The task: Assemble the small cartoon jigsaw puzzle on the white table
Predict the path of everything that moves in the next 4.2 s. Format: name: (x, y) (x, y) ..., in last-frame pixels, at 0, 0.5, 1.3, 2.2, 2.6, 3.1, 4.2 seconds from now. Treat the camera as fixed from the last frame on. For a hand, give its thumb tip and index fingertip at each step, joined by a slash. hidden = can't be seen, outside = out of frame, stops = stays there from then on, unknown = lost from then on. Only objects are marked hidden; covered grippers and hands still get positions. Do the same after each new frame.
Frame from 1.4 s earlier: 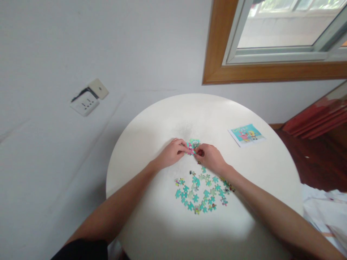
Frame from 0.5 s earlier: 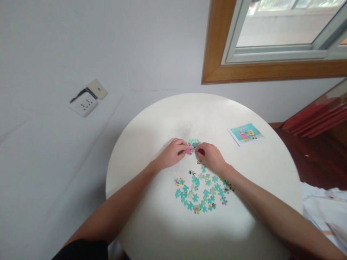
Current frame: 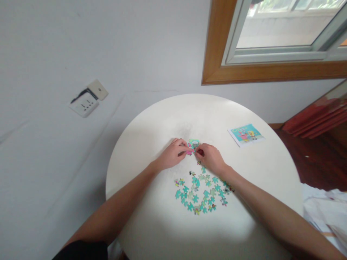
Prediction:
right hand: (197, 154)/(196, 154) (198, 152)/(196, 154) (198, 153)/(196, 155) (200, 154)/(190, 155) (199, 154)/(190, 155) (199, 154)/(189, 153) (199, 153)/(196, 155)

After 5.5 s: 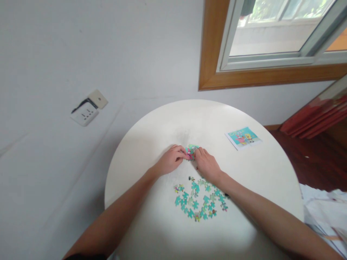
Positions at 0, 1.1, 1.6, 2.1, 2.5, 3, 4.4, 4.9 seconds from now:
teal and pink puzzle piece: (194, 155) (195, 154) (199, 150) (192, 154) (189, 155) (189, 154) (186, 152) (186, 152)
left hand: (182, 158)/(190, 160) (184, 158)/(192, 162) (183, 156)/(193, 157) (192, 157)/(192, 154) (188, 155)/(192, 150) (190, 157)/(189, 153) (185, 154)/(186, 153) (182, 151)/(186, 151)
right hand: (198, 160)/(195, 158) (200, 163)/(195, 158) (203, 154)/(200, 154) (195, 157)/(193, 158) (191, 154)/(191, 156) (191, 154)/(191, 152) (198, 152)/(194, 152) (199, 151)/(194, 151)

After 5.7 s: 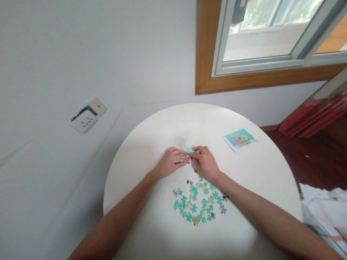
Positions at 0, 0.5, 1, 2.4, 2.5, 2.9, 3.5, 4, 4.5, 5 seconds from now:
pink and teal patterned puzzle piece: (223, 210) (223, 210) (223, 210) (227, 218) (225, 216) (198, 158) (192, 156) stops
left hand: (187, 163)/(190, 160) (187, 158)/(190, 154) (184, 155)/(186, 152) (184, 157)/(188, 158) (185, 157)/(189, 158) (186, 160)/(192, 159) (186, 160)/(191, 160) (187, 160)/(192, 159) (188, 160)/(193, 157) (184, 155)/(189, 153)
right hand: (195, 158)/(189, 158) (204, 150)/(194, 146) (211, 145)/(205, 144) (230, 224)/(226, 223) (228, 220)/(226, 224) (198, 158)/(198, 161) (193, 157)/(192, 159) (197, 152)/(196, 155) (201, 144)/(202, 147) (201, 142)/(202, 147)

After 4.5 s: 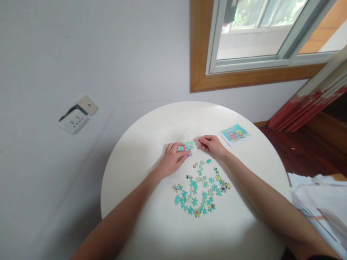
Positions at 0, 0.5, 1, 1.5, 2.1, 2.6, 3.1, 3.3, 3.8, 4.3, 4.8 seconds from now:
teal and yellow puzzle piece: (179, 187) (179, 187) (179, 187) (179, 187) (179, 187) (179, 185) (179, 180) (183, 159) (192, 147) stops
left hand: (186, 156)/(191, 153) (182, 152)/(187, 149) (183, 153)/(187, 154) (187, 160)/(189, 161) (178, 150)/(179, 151) (177, 150)/(179, 150) (178, 150)/(180, 151) (178, 151)/(181, 151) (186, 157)/(192, 155) (186, 158)/(191, 155) (185, 156)/(189, 152)
right hand: (198, 139)/(199, 143) (198, 138)/(199, 143) (198, 139)/(199, 143) (198, 139)/(199, 143) (179, 184)/(181, 183) (180, 185)/(181, 183) (179, 182)/(179, 181) (185, 161)/(185, 164) (194, 148)/(193, 150) (195, 148)/(193, 149) (197, 147)/(196, 148)

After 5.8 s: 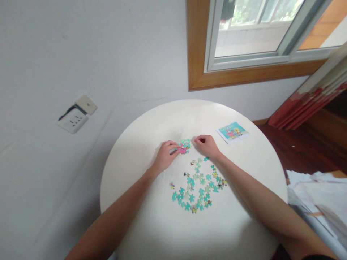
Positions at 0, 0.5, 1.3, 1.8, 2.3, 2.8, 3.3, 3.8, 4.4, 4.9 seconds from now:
pale green patterned puzzle piece: (190, 188) (190, 188) (190, 188) (190, 188) (190, 188) (189, 186) (188, 186) (187, 162) (189, 152) (188, 153)
left hand: (181, 150)/(183, 148) (179, 149)/(181, 149) (179, 150)/(181, 149) (179, 149)/(181, 149) (179, 150)/(181, 150) (178, 149)/(181, 149) (178, 149)/(181, 149) (179, 150)/(181, 150) (183, 155)/(188, 155) (183, 156)/(187, 154)
right hand: (195, 140)/(195, 144) (196, 140)/(196, 144) (196, 140)/(196, 144) (195, 140)/(196, 145) (196, 140)/(196, 144) (190, 189)/(188, 189) (191, 190)/(189, 188) (187, 163)/(189, 166) (191, 153)/(189, 155) (192, 156)/(190, 160)

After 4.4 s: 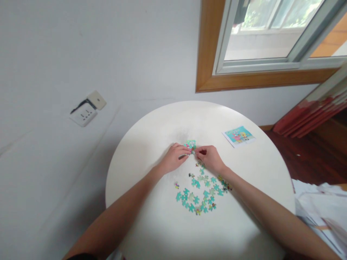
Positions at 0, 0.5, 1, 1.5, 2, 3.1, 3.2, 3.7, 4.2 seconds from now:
yellow cartoon puzzle piece: (229, 187) (229, 187) (229, 187) (229, 187) (229, 187) (229, 187) (229, 187) (229, 185) (218, 155)
right hand: (197, 154)/(194, 156) (197, 157)/(195, 161) (194, 157)/(193, 158) (207, 143)/(206, 148) (211, 141)/(209, 146) (222, 149)/(220, 150) (226, 159)/(222, 159) (232, 188)/(229, 187) (218, 155)/(218, 156)

